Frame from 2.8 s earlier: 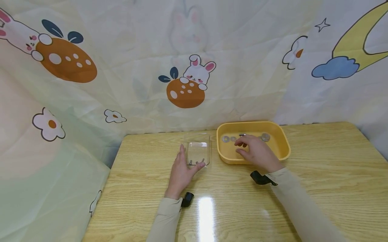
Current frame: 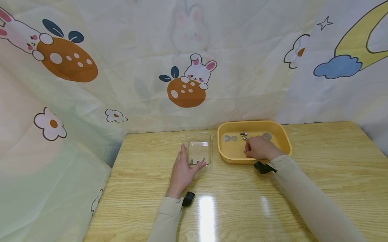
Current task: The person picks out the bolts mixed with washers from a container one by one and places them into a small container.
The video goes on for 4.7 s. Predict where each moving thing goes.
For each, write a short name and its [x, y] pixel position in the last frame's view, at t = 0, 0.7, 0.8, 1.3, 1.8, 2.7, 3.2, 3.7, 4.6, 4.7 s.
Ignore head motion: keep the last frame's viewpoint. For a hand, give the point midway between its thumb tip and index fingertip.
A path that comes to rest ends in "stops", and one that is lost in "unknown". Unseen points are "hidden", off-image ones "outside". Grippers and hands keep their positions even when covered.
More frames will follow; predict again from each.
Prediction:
small dark bolt: [245, 152] [245, 147] [244, 147] [241, 145] [236, 146] [220, 149] [213, 152] [207, 155] [203, 158] [203, 158]
right hand: [249, 154] [248, 150] [248, 150] [246, 148] [241, 148] [224, 152] [216, 155] [209, 157] [206, 160] [206, 160]

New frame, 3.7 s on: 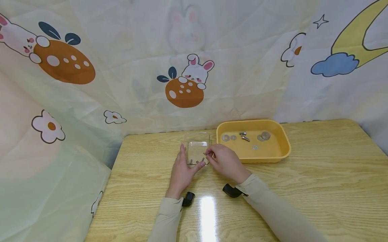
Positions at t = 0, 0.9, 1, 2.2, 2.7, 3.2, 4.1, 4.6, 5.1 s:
right hand: [208, 157] [205, 160] [205, 160] [206, 158] [212, 154] [223, 144] [241, 139] [243, 139] [245, 141]

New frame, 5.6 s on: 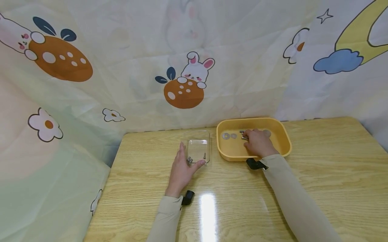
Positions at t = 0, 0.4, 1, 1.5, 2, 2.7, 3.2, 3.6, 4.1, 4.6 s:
thick silver bolt: [244, 137] [244, 141] [244, 140] [243, 137] [237, 137] [231, 140] [223, 144] [216, 147] [210, 149] [204, 153]
right hand: [247, 140] [246, 143] [246, 141] [246, 138] [242, 139] [234, 141] [226, 146] [218, 149] [213, 151] [206, 154]

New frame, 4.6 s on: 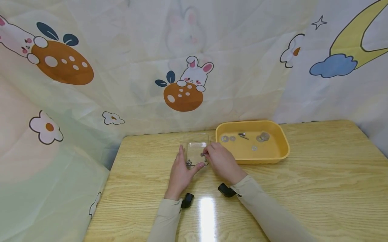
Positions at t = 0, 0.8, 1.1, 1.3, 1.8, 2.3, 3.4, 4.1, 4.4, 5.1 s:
right hand: [206, 156] [204, 159] [205, 159] [205, 159] [205, 158] [209, 153] [227, 147] [237, 142] [241, 140] [244, 139]

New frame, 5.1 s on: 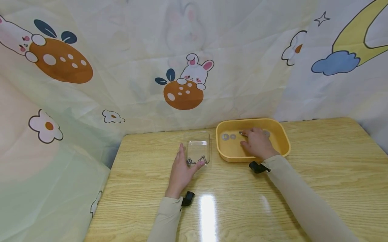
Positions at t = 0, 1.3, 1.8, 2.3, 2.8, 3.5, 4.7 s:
long silver bolt: hidden [242, 140] [242, 139] [241, 135] [237, 136] [232, 137] [219, 145]
right hand: [244, 137] [247, 141] [247, 140] [247, 136] [244, 137] [238, 138] [222, 146]

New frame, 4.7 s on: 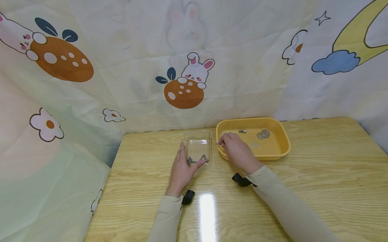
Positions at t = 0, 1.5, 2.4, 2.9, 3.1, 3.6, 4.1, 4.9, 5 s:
long silver bolt: [219, 144] [204, 153] [202, 156] [202, 157] [201, 157] [204, 156] stops
right hand: [223, 145] [209, 153] [206, 155] [206, 156] [206, 156] [207, 155] [210, 150] [223, 144] [225, 142]

